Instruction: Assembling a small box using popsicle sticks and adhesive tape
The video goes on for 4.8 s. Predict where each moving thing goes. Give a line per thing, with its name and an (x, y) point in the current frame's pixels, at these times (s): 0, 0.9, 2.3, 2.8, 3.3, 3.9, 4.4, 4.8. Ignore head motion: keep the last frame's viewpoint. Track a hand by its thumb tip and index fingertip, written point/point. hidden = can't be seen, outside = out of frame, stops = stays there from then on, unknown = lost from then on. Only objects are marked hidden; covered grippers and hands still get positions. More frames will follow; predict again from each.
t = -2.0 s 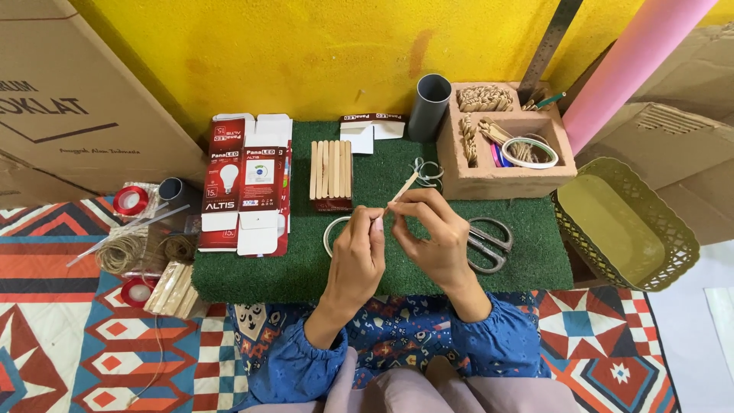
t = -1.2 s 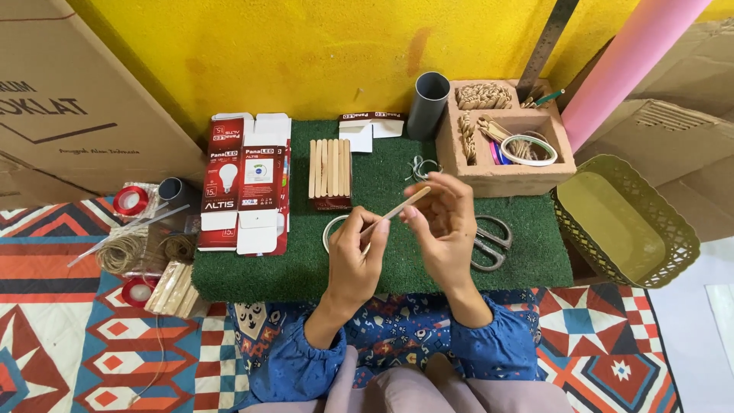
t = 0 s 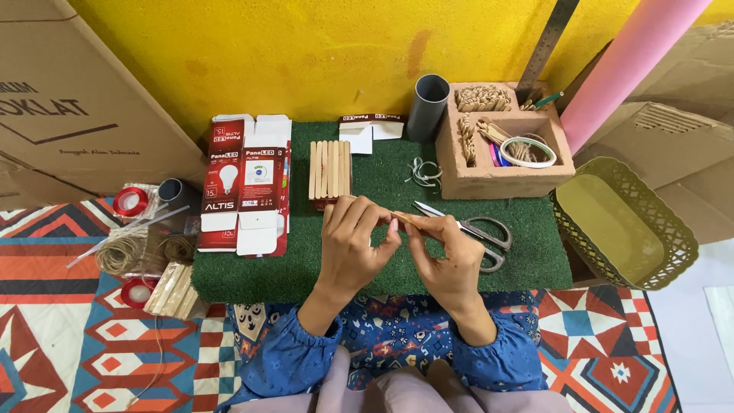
wooden popsicle stick: (397, 216) (389, 197) (382, 204) (382, 202) (382, 200) (387, 201) (439, 192) (436, 196)
small white tape backing strip: hidden hidden hidden hidden hidden (391, 209) (390, 216) (390, 226)
left hand: (395, 219)/(389, 223) (400, 215)/(399, 212) (401, 218)/(396, 216) (394, 216)/(396, 219) (392, 214)/(395, 219) (382, 216)/(389, 222) (388, 225)/(385, 227) (384, 237)/(386, 234)
right hand: (412, 224)/(415, 219) (415, 219)/(414, 214) (413, 222)/(416, 221) (407, 225)/(407, 225) (406, 225)/(407, 225) (419, 216)/(425, 212) (464, 201)/(475, 199) (452, 202)/(458, 199)

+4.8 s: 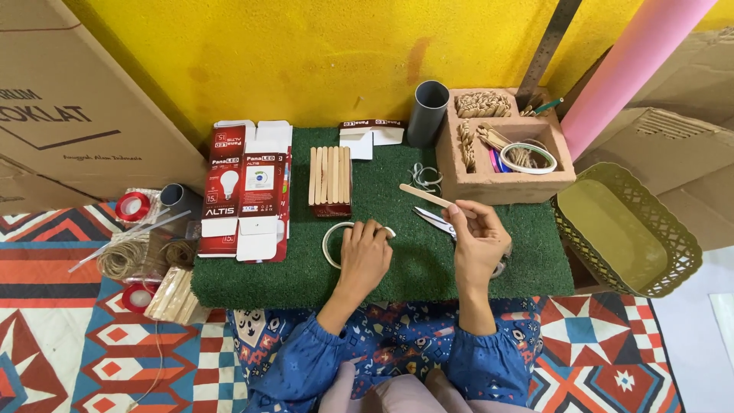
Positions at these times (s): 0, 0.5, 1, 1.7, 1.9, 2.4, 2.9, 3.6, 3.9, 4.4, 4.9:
wooden popsicle stick: (436, 201) (382, 225) (385, 232) (428, 203) (432, 201) (379, 176) (367, 187) stops
small red box covered with popsicle sticks: (330, 180) (330, 180) (330, 180) (331, 173) (337, 174) (375, 181) stops
left hand: (385, 242)/(387, 238) (385, 220)/(391, 217) (396, 234)/(400, 232) (369, 176)/(312, 153) (355, 183)/(312, 156) (370, 187)/(350, 162) (365, 186)/(351, 161) (368, 191)/(353, 166) stops
right hand: (451, 207)/(458, 204) (407, 238)/(400, 235) (400, 241)/(397, 235) (425, 213)/(427, 210) (429, 210)/(432, 206) (380, 188)/(383, 181) (374, 196)/(373, 191) stops

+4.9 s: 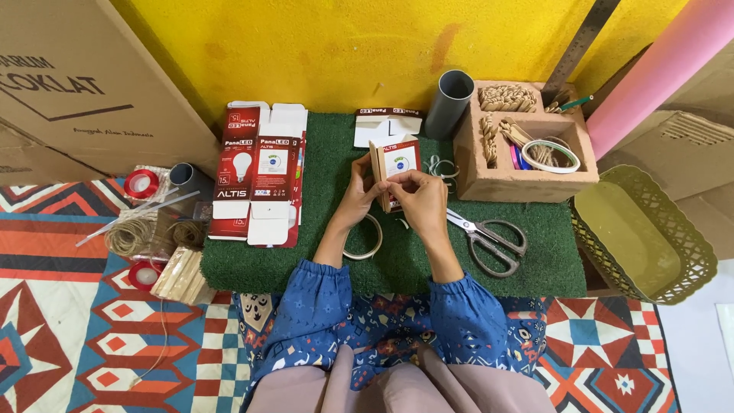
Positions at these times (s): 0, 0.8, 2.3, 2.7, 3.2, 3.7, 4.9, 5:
small red box covered with popsicle sticks: (396, 173) hidden (401, 182) (401, 179) (405, 162) stops
right hand: (390, 189)/(391, 183) (391, 186)/(388, 180) (392, 182)/(374, 156) (385, 185)/(376, 162) (400, 184)/(389, 164) (397, 193)/(393, 180) (415, 194)/(428, 161) (406, 206)/(427, 157)

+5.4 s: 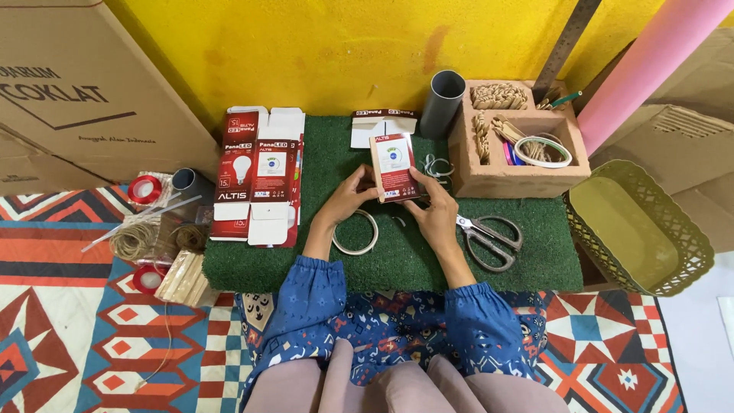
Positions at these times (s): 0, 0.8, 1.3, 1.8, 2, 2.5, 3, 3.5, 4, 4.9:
wooden popsicle stick: (376, 171) (377, 165) (373, 171) (383, 201) (383, 202) (382, 205) (381, 206) hidden hidden hidden
small red box covered with popsicle sticks: (395, 169) (395, 164) (393, 169) (399, 180) (400, 181) (399, 183) (398, 184) (392, 175) (389, 179) (386, 173)
left hand: (383, 193)/(379, 179) (380, 185)/(376, 177) (381, 193)/(374, 179) (383, 218)/(379, 169) (382, 220)/(380, 168) (375, 206)/(365, 154) (384, 224)/(370, 157) (391, 210)/(363, 168) (366, 189)/(346, 164) (391, 192)/(368, 148)
right hand: (404, 200)/(411, 167) (393, 195)/(408, 168) (398, 203)/(415, 165) (401, 213)/(419, 189) (401, 214)/(418, 195) (417, 215)/(439, 196) (488, 166)/(495, 161) (480, 155)/(484, 153) (477, 158)/(485, 157) (483, 154)/(490, 154)

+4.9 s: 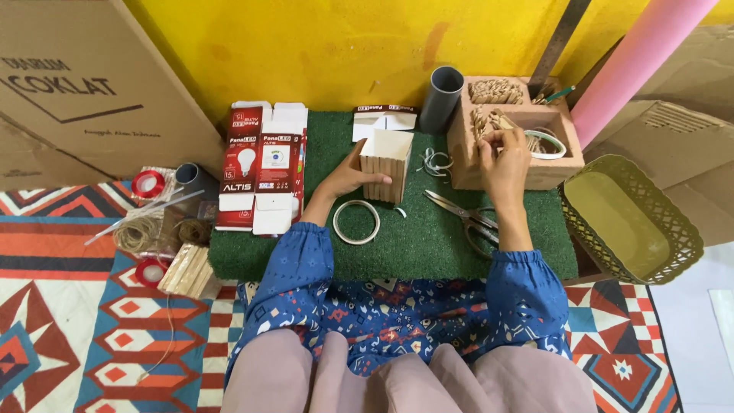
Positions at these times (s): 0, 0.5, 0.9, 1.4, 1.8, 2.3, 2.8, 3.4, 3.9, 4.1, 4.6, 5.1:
wooden popsicle stick: hidden (497, 142) (429, 195) (418, 218) stops
white adhesive tape roll: (356, 221) (356, 221) (356, 221) (356, 221) (356, 221) (356, 221) (356, 221) (356, 221) (357, 225) (360, 226) (372, 233) (363, 228)
left hand: (391, 183)/(368, 142) (384, 149)/(377, 151) (393, 157)/(367, 164) (371, 147)/(355, 146) (371, 205)/(360, 128) (377, 202)/(360, 133) (379, 209)/(360, 133) (359, 235)/(357, 222) (368, 247)/(373, 230) (372, 249)/(382, 229) (390, 230)/(393, 230) (376, 219)/(376, 225)
right hand: (480, 144)/(486, 145) (523, 121)/(524, 122) (434, 159)/(436, 155) (414, 190)/(412, 188) (390, 204)/(403, 139) (387, 196)/(389, 132) (387, 202)/(393, 132) (408, 221)/(403, 207) (378, 243)/(379, 240) (389, 243)/(387, 240) (414, 224)/(409, 222) (425, 189)/(423, 189)

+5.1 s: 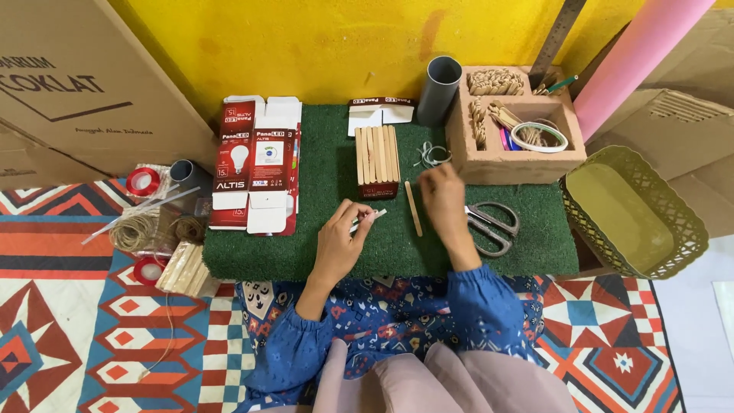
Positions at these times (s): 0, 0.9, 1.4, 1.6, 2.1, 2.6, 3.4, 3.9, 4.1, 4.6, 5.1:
white adhesive tape roll: (358, 224) (367, 222) (367, 221) (374, 228) (376, 236) (366, 208) (373, 208) (366, 220) (345, 222) (339, 207) (339, 207)
gray-handled scissors: (473, 216) (470, 216) (438, 252) (432, 231) (435, 212) (444, 234) (428, 248) (442, 237) (456, 231) (459, 228) (463, 227)
short piece of white tape: hidden hidden hidden hidden hidden (405, 197) (419, 205) (428, 199) (434, 199) (428, 199) hidden
left hand: (372, 214)/(371, 220) (389, 210)/(392, 211) (387, 208)/(387, 211) (394, 215)/(393, 218) (396, 229)/(397, 229) (386, 200)/(386, 204) (398, 207)/(394, 212) (388, 217)/(388, 218) (367, 231)/(370, 227) (380, 211)/(375, 202) (423, 183)/(420, 185)
right hand: (423, 181)/(421, 181) (477, 233)/(487, 216) (431, 277)/(434, 254) (414, 245)/(426, 230) (410, 224)/(428, 211) (437, 261)/(438, 238) (413, 275)/(424, 251) (425, 265)/(447, 239) (452, 256)/(469, 232) (459, 252)/(470, 224) (462, 251)/(474, 221)

